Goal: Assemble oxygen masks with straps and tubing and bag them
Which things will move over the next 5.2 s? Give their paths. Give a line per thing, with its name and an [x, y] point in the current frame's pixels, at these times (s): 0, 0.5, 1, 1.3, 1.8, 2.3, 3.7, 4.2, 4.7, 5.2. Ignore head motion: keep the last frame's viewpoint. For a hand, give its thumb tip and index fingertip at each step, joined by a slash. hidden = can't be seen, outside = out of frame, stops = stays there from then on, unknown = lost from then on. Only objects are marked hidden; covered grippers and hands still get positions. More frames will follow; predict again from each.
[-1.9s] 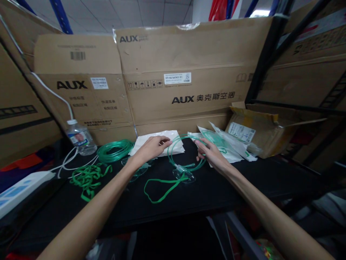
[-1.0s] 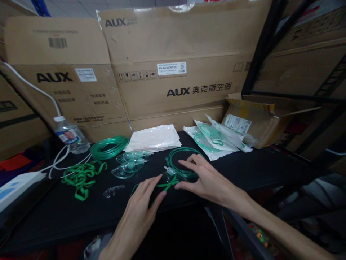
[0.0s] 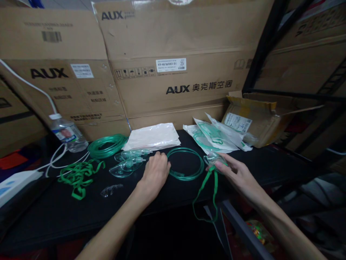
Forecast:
coiled green oxygen tubing: [184, 164] [172, 186] [171, 186] [171, 186] [168, 187] [168, 187] [167, 186] [169, 182] [175, 178] [176, 181]
clear oxygen mask with green strap: [215, 162] [200, 167] [195, 165] [190, 164] [188, 166] [187, 163] [188, 163] [192, 172] [196, 167] [193, 162]
left hand: [168, 163]/[167, 161] [169, 160]/[172, 157] [175, 160]/[178, 159] [177, 162]/[179, 160] [176, 162]/[178, 160] [175, 162]/[178, 161] [169, 163]/[172, 155] [166, 204]/[172, 196] [163, 170]/[158, 164] [170, 162]/[167, 158]
right hand: [214, 162]/[208, 157] [194, 167]/[192, 164] [188, 164]/[187, 165] [186, 160]/[186, 165] [182, 159]/[184, 166] [180, 164]/[181, 164] [178, 155]/[183, 162] [177, 158]/[189, 167] [181, 172]/[189, 167] [180, 166]/[183, 162]

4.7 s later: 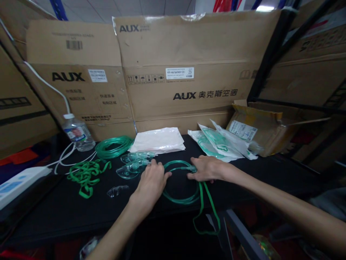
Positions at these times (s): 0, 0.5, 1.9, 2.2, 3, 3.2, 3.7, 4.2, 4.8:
coiled green oxygen tubing: [181, 182] [181, 185] [189, 176] [190, 176] [191, 178] [190, 178] [190, 180] [220, 218] [237, 230]
clear oxygen mask with green strap: [201, 172] [198, 167] [206, 174] [208, 176] [209, 178] [209, 177] [209, 178] [250, 212] [268, 217]
white and clear plastic pouch: [158, 140] [158, 140] [158, 140] [158, 140] [163, 139] [162, 139] [173, 121] [175, 191] [176, 190]
left hand: [168, 173]/[163, 167] [175, 166]/[172, 162] [165, 141]/[164, 142] [164, 148]/[164, 142] [164, 148]/[164, 143] [164, 147]/[164, 143] [165, 126]/[165, 127] [204, 145]/[199, 144] [206, 234]/[202, 202]
right hand: [186, 177]/[194, 172] [185, 170]/[188, 167] [193, 159]/[199, 164] [196, 157]/[200, 163] [197, 157]/[201, 165] [196, 158]/[200, 165] [197, 159]/[200, 167] [237, 191]/[234, 199] [258, 199]/[253, 208]

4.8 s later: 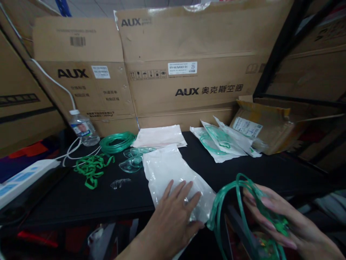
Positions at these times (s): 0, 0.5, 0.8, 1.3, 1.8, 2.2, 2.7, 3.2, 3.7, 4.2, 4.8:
coiled green oxygen tubing: [235, 224] [237, 222] [233, 221] [230, 220] [225, 221] [219, 222] [206, 213] [202, 211] [195, 219] [196, 213] [196, 198]
clear oxygen mask with green strap: [268, 213] [269, 212] [267, 216] [262, 217] [257, 219] [251, 220] [229, 208] [229, 204] [216, 207] [219, 205] [216, 191]
white and clear plastic pouch: [176, 184] [176, 170] [178, 165] [177, 158] [177, 157] [177, 155] [181, 153] [180, 154] [176, 153] [174, 155] [174, 155]
left hand: [204, 226]/[202, 197] [194, 211]/[197, 182] [192, 196]/[196, 178] [187, 196]/[190, 178] [175, 186]/[179, 179] [171, 178]/[174, 178] [180, 168]/[180, 168] [179, 172]/[179, 174] [174, 174]/[177, 173] [179, 171]/[182, 169] [185, 176]/[187, 175]
right hand: [257, 195]/[253, 204] [258, 195]/[254, 204] [253, 195]/[249, 203] [249, 197]/[243, 204] [240, 198]/[235, 204] [232, 195]/[229, 203] [209, 180]/[215, 195] [211, 193]/[211, 196] [194, 202]/[188, 180] [199, 185]/[194, 182] [201, 169]/[206, 182]

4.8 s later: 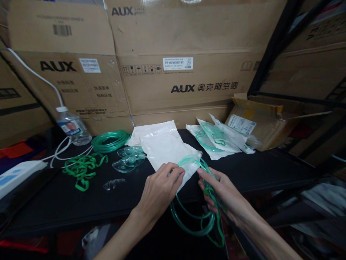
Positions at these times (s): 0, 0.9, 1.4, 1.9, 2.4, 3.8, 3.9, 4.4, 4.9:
coiled green oxygen tubing: [192, 196] [186, 199] [184, 194] [181, 187] [180, 187] [175, 168] [175, 167] [180, 163] [185, 173]
clear oxygen mask with green strap: [212, 189] [203, 186] [203, 184] [199, 180] [197, 179] [192, 170] [191, 170] [191, 168] [195, 160]
white and clear plastic pouch: [170, 154] [169, 151] [172, 152] [170, 150] [165, 148] [167, 145] [169, 146] [180, 146] [182, 149]
left hand: [181, 174]/[183, 174] [186, 169]/[186, 171] [185, 169]/[187, 166] [187, 165]/[189, 162] [192, 168]/[193, 164] [195, 172]/[200, 165] [195, 170]/[198, 164] [203, 184]/[203, 170] [165, 156]/[175, 158]
right hand: [198, 168]/[202, 180] [195, 167]/[189, 170] [200, 174]/[194, 167] [195, 172]/[193, 160] [196, 172]/[191, 161] [197, 174]/[193, 164] [196, 175]/[192, 163] [196, 172]/[195, 160] [201, 163]/[200, 153]

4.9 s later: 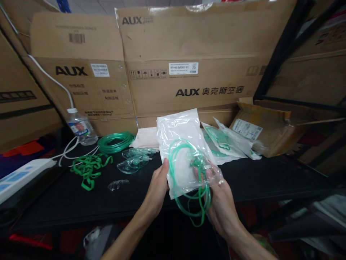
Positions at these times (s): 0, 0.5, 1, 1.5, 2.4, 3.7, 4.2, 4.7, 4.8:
coiled green oxygen tubing: [189, 177] [189, 177] [190, 179] [187, 176] [195, 164] [206, 187] [204, 180] [199, 177] [200, 177]
clear oxygen mask with green strap: [199, 165] [195, 165] [197, 170] [198, 171] [201, 164] [211, 189] [208, 183] [204, 182] [204, 182]
white and clear plastic pouch: [186, 152] [185, 158] [186, 164] [183, 160] [195, 157] [206, 185] [212, 190] [207, 189] [207, 189]
left hand: [170, 159]/[179, 162] [170, 158]/[175, 158] [175, 169]/[166, 156] [195, 181]/[198, 173] [207, 183]/[209, 179] [211, 224]/[214, 222] [222, 230]/[226, 228] [207, 206]/[212, 206] [210, 209]/[213, 208]
right hand: [206, 168]/[204, 157] [204, 176]/[200, 172] [208, 180]/[204, 182] [203, 190]/[199, 183] [215, 184]/[209, 180] unknown

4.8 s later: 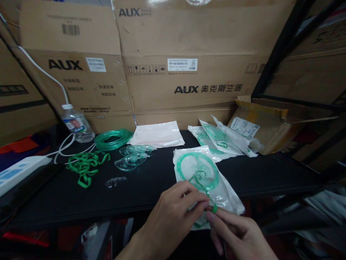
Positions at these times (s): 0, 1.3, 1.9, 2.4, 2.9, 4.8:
coiled green oxygen tubing: [197, 173] [194, 173] [200, 169] [209, 148] [210, 143] hidden
clear oxygen mask with green strap: [201, 178] [200, 178] [205, 174] [214, 151] hidden hidden
white and clear plastic pouch: [204, 185] [203, 190] [207, 183] [211, 152] [212, 149] [210, 147]
left hand: [207, 204]/[210, 203] [195, 207]/[193, 197] [193, 170]/[188, 178] [203, 146]/[200, 146] [204, 136]/[201, 136] unknown

